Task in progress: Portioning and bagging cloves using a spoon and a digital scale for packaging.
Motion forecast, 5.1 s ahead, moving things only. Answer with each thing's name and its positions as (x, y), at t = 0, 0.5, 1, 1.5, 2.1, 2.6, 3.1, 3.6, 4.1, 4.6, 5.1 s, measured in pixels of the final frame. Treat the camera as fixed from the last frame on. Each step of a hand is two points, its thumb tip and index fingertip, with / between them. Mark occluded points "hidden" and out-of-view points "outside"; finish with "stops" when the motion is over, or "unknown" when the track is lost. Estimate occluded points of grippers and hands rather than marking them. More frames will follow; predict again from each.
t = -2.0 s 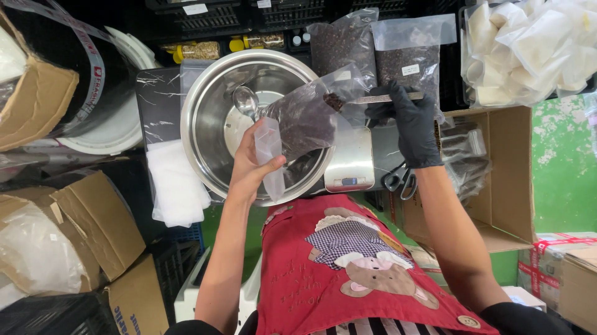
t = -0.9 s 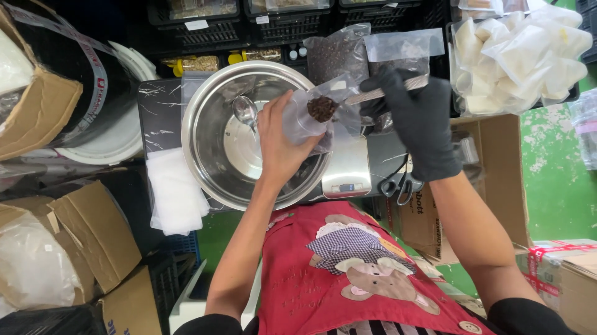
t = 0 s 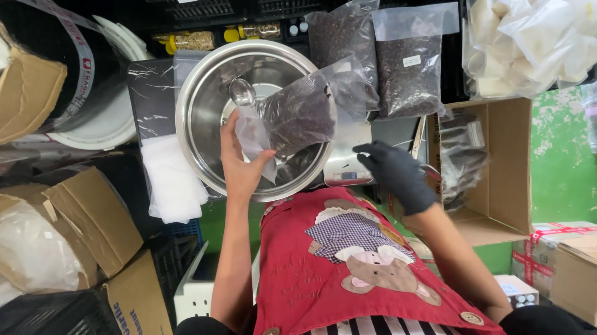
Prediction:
small translucent zip pouch: (254, 138) (249, 145) (206, 166) (144, 208) (128, 207) (193, 163) (269, 145) (274, 148) (279, 147) stops
metal spoon with patterned handle: (424, 168) (433, 144) (442, 116) hidden hidden (269, 143) (366, 145) (383, 91) (351, 110) (341, 113) (354, 104)
left hand: (279, 151)/(236, 110) (274, 155)/(233, 120) (229, 166)/(183, 148) (164, 205)/(109, 195) (155, 208)/(102, 192) (226, 177)/(169, 141) (297, 160)/(256, 118) (291, 149)/(263, 120) (288, 143)/(262, 120) (294, 145)/(266, 118) (295, 149)/(261, 119)
right hand: (365, 159)/(360, 151) (346, 169)/(347, 161) (368, 92)/(373, 80) (229, 139)/(233, 130) (227, 119)/(232, 118) (187, 162)/(188, 156) (279, 144)/(284, 129) (393, 84)/(384, 81) (352, 112)/(351, 107) (339, 105)/(336, 111) (357, 90)/(359, 101)

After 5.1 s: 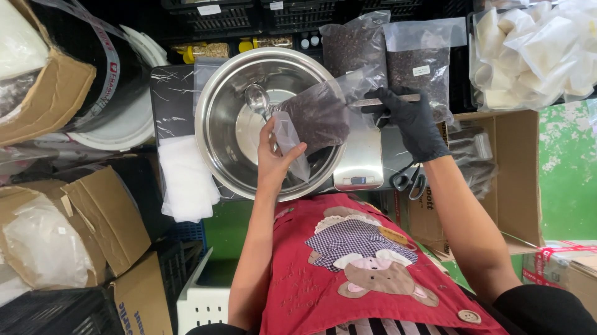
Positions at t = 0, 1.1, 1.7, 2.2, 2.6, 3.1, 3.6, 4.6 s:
small translucent zip pouch: (289, 141) (302, 123) (313, 119) (313, 124) (275, 134) (278, 136) (266, 140) (288, 132)
metal spoon with patterned handle: (366, 102) (402, 95) (430, 97) (339, 139) (461, 123) (437, 132) (423, 137) (337, 112)
large open bag of cloves: (322, 114) (322, 114) (322, 114) (322, 114) (322, 114) (320, 115) (321, 105) (318, 102)
left hand: (307, 146)/(274, 118) (327, 144)/(292, 99) (332, 138)/(305, 95) (332, 139)/(299, 103) (297, 143)/(261, 118) (297, 148)/(265, 121) (284, 148)/(253, 121) (302, 152)/(278, 112)
right hand: (369, 89)/(370, 99) (414, 76)/(412, 95) (457, 73)/(451, 84) (341, 139)/(339, 133) (518, 110)/(464, 114) (352, 106)/(363, 108) (360, 102)/(375, 118) (337, 104)/(333, 104)

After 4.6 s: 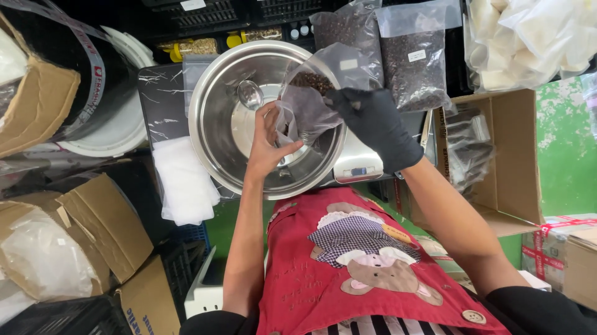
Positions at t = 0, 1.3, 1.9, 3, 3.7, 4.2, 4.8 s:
small translucent zip pouch: (285, 126) (279, 113) (283, 122) (286, 118) (290, 107) (295, 119) (285, 120)
metal spoon with patterned handle: (336, 102) (353, 93) (378, 79) (376, 77) (343, 120) (342, 97) (373, 79)
large open bag of cloves: (315, 93) (327, 91) stops
left hand: (301, 146)/(274, 106) (311, 130)/(264, 87) (306, 139)/(268, 100) (310, 133)/(274, 97) (318, 123)/(272, 84) (316, 137)/(285, 95) (310, 134)/(275, 99)
right hand: (335, 94)/(331, 94) (376, 71)/(371, 78) (380, 72)/(378, 75) (397, 58)/(391, 65) (351, 124)/(352, 117) (343, 97)/(344, 96) (394, 56)/(387, 71)

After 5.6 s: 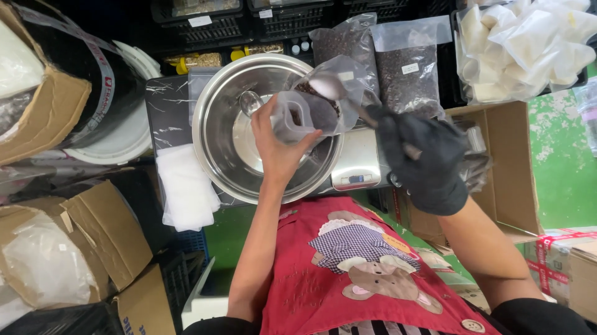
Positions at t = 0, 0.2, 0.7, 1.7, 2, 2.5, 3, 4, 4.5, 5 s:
small translucent zip pouch: (293, 115) (288, 128) (296, 129) (291, 124) (287, 125) (283, 138) (371, 171) (373, 155) (376, 155) (284, 140)
metal spoon with patterned handle: (362, 114) (373, 97) (342, 107) (371, 116) (341, 143) (371, 131) (447, 114) (473, 118) (455, 113) (350, 97)
left hand: (319, 132)/(275, 95) (318, 144)/(272, 103) (314, 144)/(284, 109) (315, 137)/(275, 103) (314, 136)/(268, 105) (301, 148)/(266, 125) (384, 193)/(370, 145) (368, 180)/(358, 130) (383, 176)/(377, 129) (303, 155)/(270, 123)
right hand: (376, 114)/(381, 120) (381, 83)/(382, 93) (339, 102)/(338, 104) (403, 99)/(401, 107) (351, 164)/(347, 154) (385, 140)/(382, 132) (492, 121)/(465, 112) (506, 120)/(494, 118) (487, 113)/(475, 111) (351, 102)/(344, 92)

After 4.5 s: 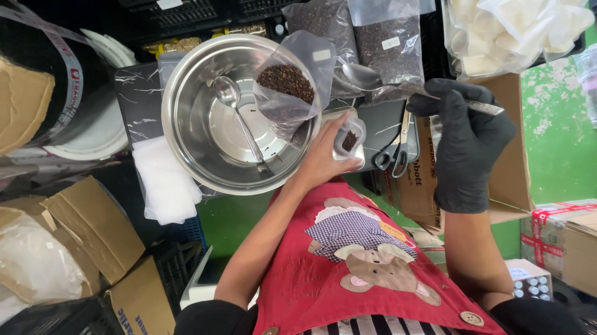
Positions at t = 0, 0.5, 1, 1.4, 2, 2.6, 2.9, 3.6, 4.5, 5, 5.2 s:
small translucent zip pouch: (349, 139) (250, 128) (262, 123) (264, 125) (245, 112) (251, 102) (243, 113) (285, 142) (375, 147) (367, 133) (352, 135)
metal spoon with patterned handle: (417, 90) (315, 78) (301, 89) (303, 87) (352, 65) (273, 110) (301, 98) (412, 111) (445, 150) (538, 171) (546, 209)
left hand: (358, 160)/(349, 111) (272, 142)/(235, 110) (278, 136)/(247, 106) (281, 138)/(249, 105) (272, 126)/(229, 88) (277, 115)/(224, 79) (269, 123)/(223, 96) (313, 162)/(263, 111) (389, 170)/(365, 114) (377, 159)/(365, 106) (357, 158)/(354, 110)
right hand: (450, 89)/(439, 87) (317, 84)/(309, 73) (306, 92)/(305, 93) (316, 69)/(312, 89) (393, 50)/(384, 62) (282, 113)/(278, 107) (319, 101)/(314, 92) (465, 117)/(422, 91) (420, 147)/(420, 141) (524, 149)/(545, 149) (502, 187)/(502, 188)

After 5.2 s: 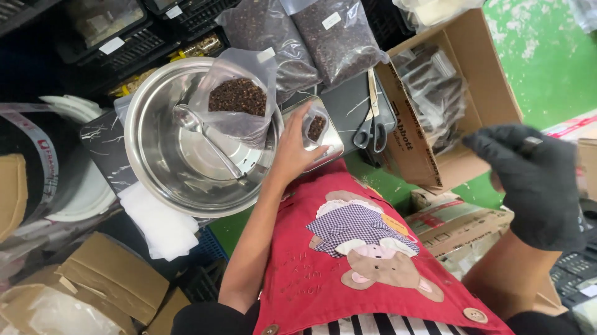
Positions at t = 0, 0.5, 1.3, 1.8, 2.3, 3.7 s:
small translucent zip pouch: (315, 128) (311, 127) (317, 126) (314, 130) (346, 159) (318, 168)
metal spoon with patterned handle: (522, 152) (493, 153) (434, 122) (394, 106) (435, 122) (388, 117)
left hand: (328, 148)/(310, 102) (297, 154)/(282, 97) (334, 140)/(302, 110) (326, 134)/(312, 118) (371, 174)/(352, 140) (307, 152)/(305, 151)
right hand: (472, 140)/(474, 141) (477, 150)/(476, 149) (451, 101)/(431, 102) (416, 96)/(395, 103) (372, 151)/(393, 140) (332, 132)/(345, 122)

